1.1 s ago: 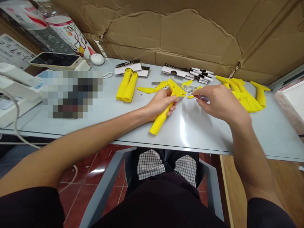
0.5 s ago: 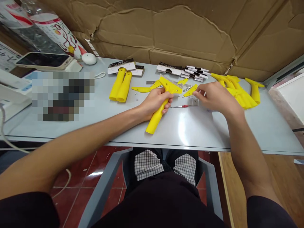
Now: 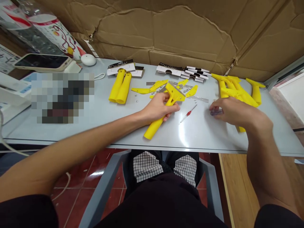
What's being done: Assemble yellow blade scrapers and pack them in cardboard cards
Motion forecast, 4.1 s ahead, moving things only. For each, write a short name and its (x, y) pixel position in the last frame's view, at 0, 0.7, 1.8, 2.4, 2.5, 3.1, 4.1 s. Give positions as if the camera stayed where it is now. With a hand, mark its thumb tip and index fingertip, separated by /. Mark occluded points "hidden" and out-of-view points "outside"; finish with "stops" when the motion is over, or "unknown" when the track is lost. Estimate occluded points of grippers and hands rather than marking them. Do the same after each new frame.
yellow blade scraper: (164, 112) (163, 108) (166, 107) (164, 103) (167, 105) (172, 102) (163, 99)
small screwdriver with clear purple handle and red collar: (190, 111) (194, 111) (187, 119) (186, 116) (187, 115) (189, 117) (185, 111)
left hand: (182, 109)/(176, 107) (181, 107)/(175, 96) (172, 107)/(179, 93) (176, 107)/(177, 105) (178, 115)/(177, 109) (174, 114)/(175, 117) (173, 99)/(174, 102)
right hand: (215, 113)/(211, 111) (197, 110)/(197, 113) (197, 111)/(187, 111) (187, 115)/(188, 116) (188, 115)/(187, 115) (199, 116)/(195, 118) (188, 112)/(179, 111)

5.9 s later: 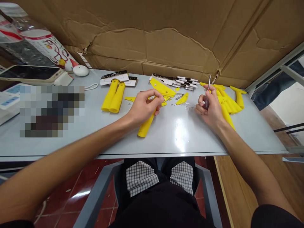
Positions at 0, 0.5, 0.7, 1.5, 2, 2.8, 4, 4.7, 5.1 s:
yellow blade scraper: (153, 107) (153, 107) (153, 107) (155, 106) (154, 105) (155, 107) (157, 113) stops
small screwdriver with clear purple handle and red collar: (208, 97) (203, 100) (202, 100) (199, 105) (204, 110) stops
left hand: (164, 100)/(161, 103) (163, 100)/(161, 103) (163, 100)/(161, 103) (164, 103)/(157, 79) (164, 100)/(159, 86) (165, 102)/(163, 92) (170, 106)/(168, 97) (170, 108)/(169, 98) (169, 108)/(168, 99)
right hand: (203, 89)/(204, 89) (201, 91)/(202, 99) (200, 92)/(202, 100) (198, 103)/(198, 104) (188, 97)/(186, 96) (177, 107)/(175, 108) (173, 99)/(173, 101) (172, 101)/(177, 96) (174, 101)/(172, 101)

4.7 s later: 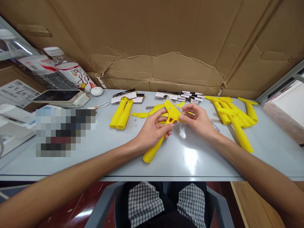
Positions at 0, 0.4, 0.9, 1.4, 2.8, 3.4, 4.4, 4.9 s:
yellow blade scraper: (163, 130) (162, 131) (163, 129) (163, 129) (163, 130) (163, 130) (168, 115) (168, 115)
left hand: (175, 124)/(174, 113) (175, 124)/(174, 115) (174, 122)/(173, 112) (174, 123)/(172, 111) (174, 123)/(172, 113) (174, 123)/(171, 112) (164, 123)/(174, 114) (164, 120)/(174, 113)
right hand: (178, 117)/(182, 111) (180, 117)/(177, 117) (179, 116)/(178, 117) (179, 116)/(178, 117) (178, 116)/(182, 116) (178, 117)/(181, 113) (177, 120)/(181, 112) (179, 114)/(183, 108)

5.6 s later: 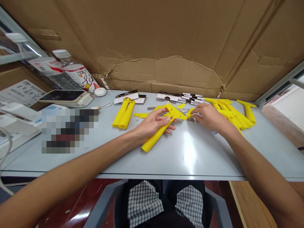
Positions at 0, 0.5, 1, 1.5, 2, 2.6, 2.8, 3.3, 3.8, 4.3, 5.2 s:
yellow blade scraper: (164, 127) (162, 124) (164, 125) (164, 125) (163, 125) (164, 127) (164, 129) (167, 134) (167, 135) (168, 135) (166, 133)
small screwdriver with clear purple handle and red collar: (213, 131) hidden hidden hidden hidden hidden hidden hidden hidden hidden (194, 115)
left hand: (173, 118)/(172, 111) (170, 112)/(166, 108) (172, 114)/(167, 109) (172, 114)/(167, 109) (172, 115)/(167, 109) (172, 117)/(169, 112) (175, 119)/(172, 114) (179, 127)/(177, 119) (181, 129)/(181, 120) (177, 123)/(174, 118) (176, 120)/(171, 116)
right hand: (195, 115)/(190, 115) (187, 111)/(184, 113) (186, 113)/(184, 115) (188, 113)/(184, 114) (189, 113)/(185, 116) (187, 111)/(186, 111) (183, 115)/(183, 117) (183, 116)/(181, 120) (184, 117)/(181, 121) (190, 107)/(192, 109) (193, 115)/(190, 115)

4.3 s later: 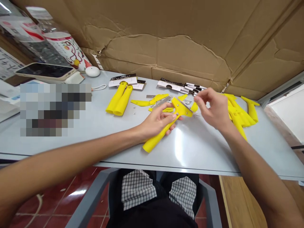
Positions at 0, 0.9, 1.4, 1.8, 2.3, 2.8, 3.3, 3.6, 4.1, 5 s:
right hand: (196, 98)/(197, 101) (197, 107)/(194, 108) (194, 108)/(190, 109) (194, 107)/(191, 109) (193, 107)/(193, 112) (196, 106)/(199, 105) (198, 103)/(201, 108) (195, 105)/(201, 109) (196, 107)/(196, 107) (193, 107)/(197, 110)

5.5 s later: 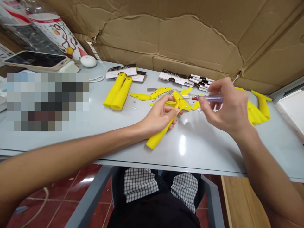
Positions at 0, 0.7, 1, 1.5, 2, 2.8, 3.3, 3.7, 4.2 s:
right hand: (200, 97)/(205, 96) (198, 99)/(203, 99) (198, 101)/(201, 102) (202, 99)/(198, 102) (200, 100)/(199, 107) (205, 100)/(199, 105) (201, 100)/(198, 103) (197, 99)/(199, 102) (197, 98)/(201, 100)

